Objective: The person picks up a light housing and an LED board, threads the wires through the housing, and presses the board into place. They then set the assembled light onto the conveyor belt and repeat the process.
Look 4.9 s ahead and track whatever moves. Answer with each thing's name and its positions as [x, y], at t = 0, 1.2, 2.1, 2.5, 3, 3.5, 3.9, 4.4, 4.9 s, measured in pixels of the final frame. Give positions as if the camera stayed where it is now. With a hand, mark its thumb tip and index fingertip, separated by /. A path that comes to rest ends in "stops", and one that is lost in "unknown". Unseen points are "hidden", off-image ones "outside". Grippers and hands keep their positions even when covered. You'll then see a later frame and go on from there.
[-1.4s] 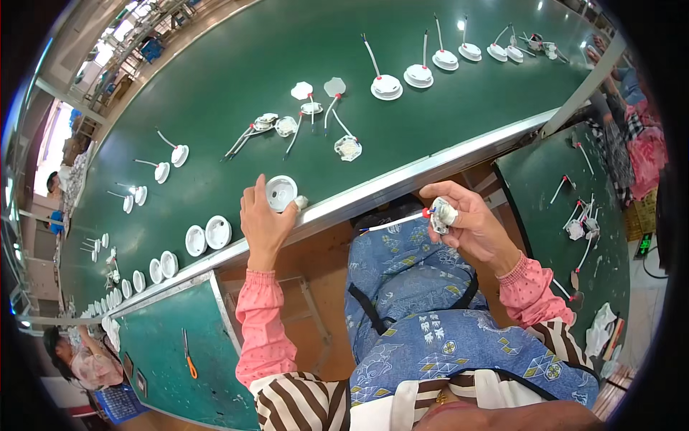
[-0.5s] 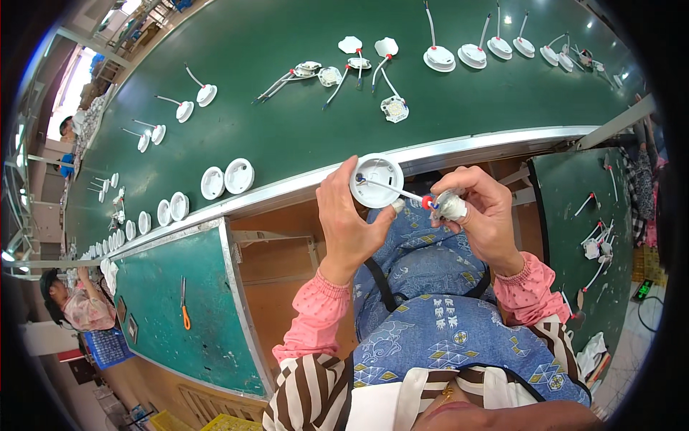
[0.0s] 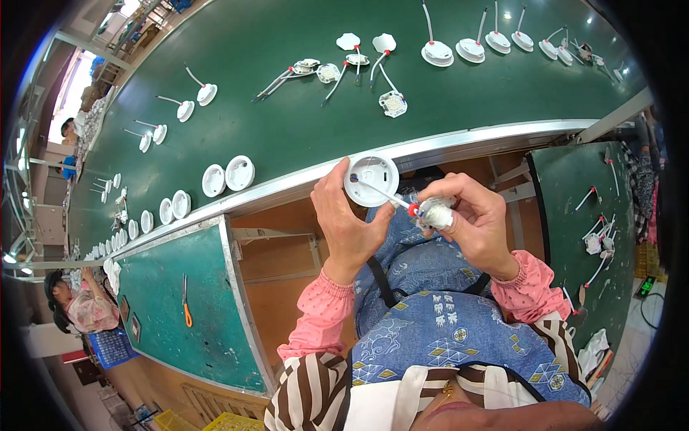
white round light housing: [371, 179] [409, 201] [422, 219] [413, 228] [415, 246] [416, 247] [400, 244] [288, 273] [287, 276]
LED board with wire: [434, 211] [409, 209] [425, 227] [414, 232] [417, 239] [420, 245] [404, 241] [288, 269] [285, 272]
left hand: [388, 203]/[346, 161] [422, 218]/[395, 169] [402, 233]/[406, 229] [397, 235]/[401, 233] [395, 253]/[400, 248] [395, 258]/[401, 256] [383, 262]/[387, 255] [285, 295]/[291, 290] [287, 298]/[291, 291]
right hand: [433, 214]/[424, 197] [421, 207]/[408, 192] [437, 229]/[425, 220] [421, 257]/[400, 210] [416, 273]/[405, 236] [407, 265]/[413, 238] [390, 266]/[396, 239] [288, 184]/[256, 152] [186, 231]/[165, 207]

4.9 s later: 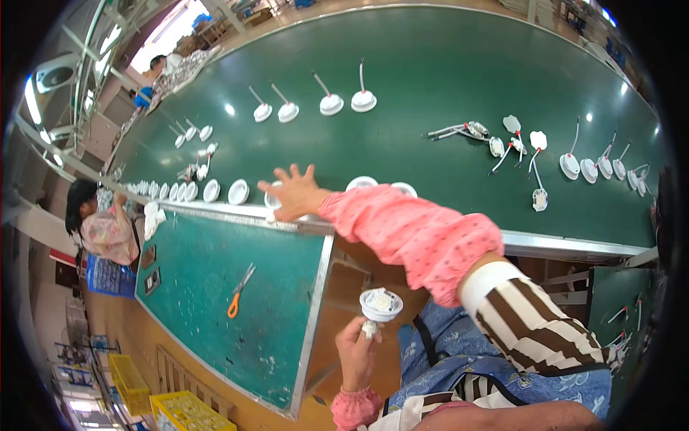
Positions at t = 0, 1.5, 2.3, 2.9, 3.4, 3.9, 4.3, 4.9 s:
white round light housing: [381, 305] [515, 232] [509, 268] [524, 307] [521, 321] [515, 319] [508, 319] [508, 295]
LED board with wire: [381, 301] [516, 229] [510, 266] [529, 308] hidden hidden hidden [507, 295]
white round light housing: [362, 185] [628, 212] stops
white round light housing: [274, 195] [602, 209] [619, 220] stops
left hand: [374, 325]/[377, 320] [511, 240]/[506, 251] [498, 279]/[498, 283] [506, 314]/[512, 314] [505, 323]/[509, 327] [499, 323]/[503, 325] [487, 326]/[494, 325] [497, 313]/[492, 282]
right hand: [276, 219]/[263, 185] [593, 226]/[588, 201] [556, 265]/[554, 242] [517, 327]/[516, 294] [513, 342]/[512, 311] [506, 342]/[504, 310] [499, 339]/[501, 305] [525, 316]/[532, 282]

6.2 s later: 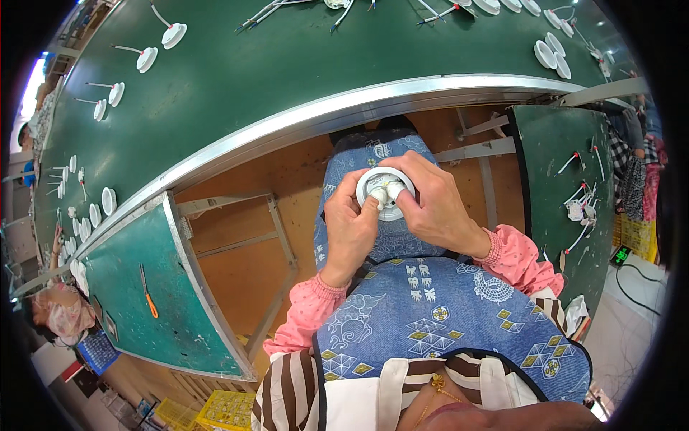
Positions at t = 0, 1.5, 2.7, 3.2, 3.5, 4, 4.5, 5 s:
white round light housing: [385, 193] [397, 194] [387, 184] [379, 183] [380, 188] [372, 180] stops
LED board with wire: [385, 191] [396, 192] [387, 183] [379, 181] [380, 186] [372, 177] [367, 182] [365, 179]
left hand: [377, 194]/[376, 174] [388, 196]/[387, 171] [375, 185]/[377, 167] [366, 185]/[365, 164] [366, 187]/[368, 167] [358, 177]/[359, 158] [356, 186]/[356, 166] [352, 185]/[352, 166]
right hand: [402, 190]/[388, 172] [404, 185]/[399, 171] [395, 175]/[389, 166] [389, 175]/[381, 159] [390, 180]/[381, 166] [383, 174]/[376, 159] [378, 176]/[370, 160] [371, 172]/[361, 163]

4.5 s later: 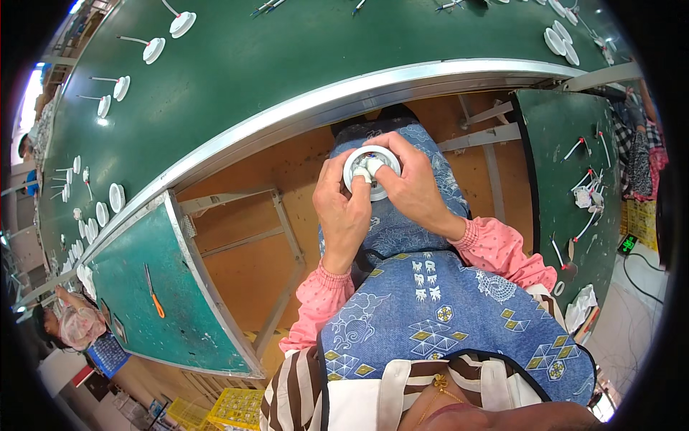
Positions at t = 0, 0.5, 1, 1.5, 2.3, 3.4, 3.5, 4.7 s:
white round light housing: [371, 172] [369, 170] [367, 162] [361, 170] [368, 145] [353, 152] [348, 147] [232, 17]
LED board with wire: [370, 171] [368, 169] [367, 161] [361, 167] [365, 146] [353, 151] [349, 148] hidden
left hand: [359, 177]/[359, 156] [355, 175]/[355, 156] [359, 163]/[353, 145] [355, 159]/[355, 151] [365, 166]/[346, 143] [348, 168]/[333, 136] [347, 170]/[331, 136] outside
right hand: [381, 165]/[373, 149] [374, 161]/[363, 152] [378, 157]/[363, 138] [375, 162]/[363, 148] [373, 147]/[361, 131] [395, 148]/[374, 130] [396, 147]/[372, 132] [435, 130]/[425, 122]

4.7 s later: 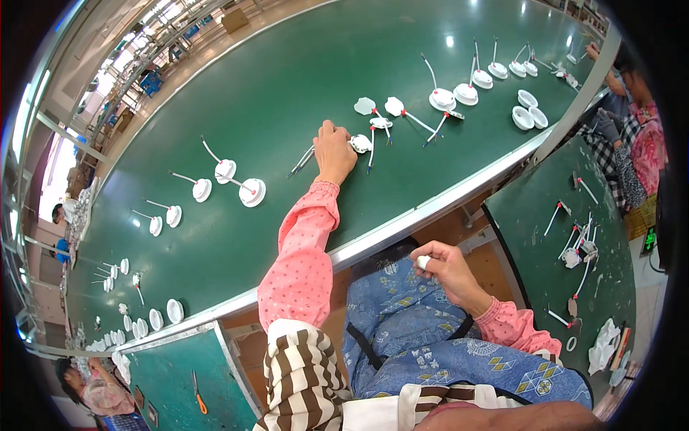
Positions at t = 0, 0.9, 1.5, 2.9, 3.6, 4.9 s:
LED board with wire: [361, 143] [401, 283] [396, 292] [427, 239] [431, 234] [368, 271]
white round light housing: [174, 311] [174, 311] [174, 311] [183, 304] [295, 238] [349, 271]
left hand: [344, 145]/[347, 135] [389, 296]/[394, 292] [360, 312]/[363, 301] [193, 302]/[167, 295] [305, 270]/[275, 247] [359, 292]/[333, 251]
right hand: [420, 263]/[412, 258] [402, 273]/[394, 271] [391, 282]/[387, 283] [427, 236]/[417, 233] [437, 229]/[427, 226] [376, 267]/[369, 261]

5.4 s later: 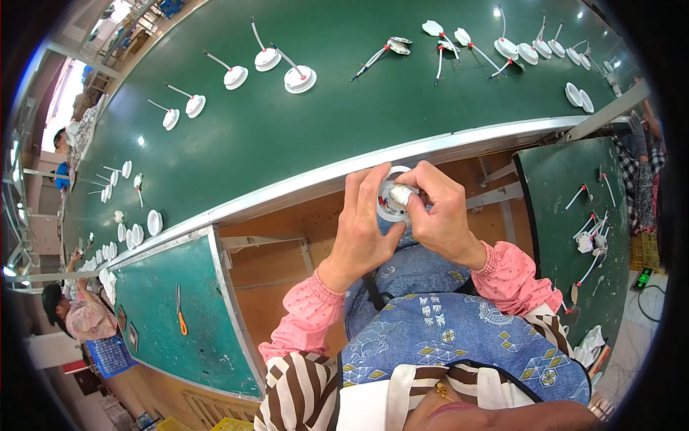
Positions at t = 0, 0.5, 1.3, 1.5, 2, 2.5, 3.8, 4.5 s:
LED board with wire: [397, 197] [400, 206] [412, 219] [413, 225] [396, 230] [425, 244] [382, 213] [391, 222]
white round light housing: [396, 194] [402, 201] [410, 215] [409, 220] [400, 223] [416, 246] [377, 211] [391, 223]
left hand: [399, 220]/[387, 166] [402, 225]/[393, 173] [389, 228]/[386, 195] [388, 231]/[394, 230] [377, 234]/[385, 226] [391, 258]/[398, 254] [384, 236]/[375, 208] [385, 231]/[380, 213]
right hand: [410, 194]/[403, 187] [411, 208]/[408, 199] [421, 222]/[418, 214] [423, 226]/[419, 219] [408, 244]/[397, 211] [418, 264]/[401, 237] [419, 231]/[393, 196] [412, 218]/[411, 195]

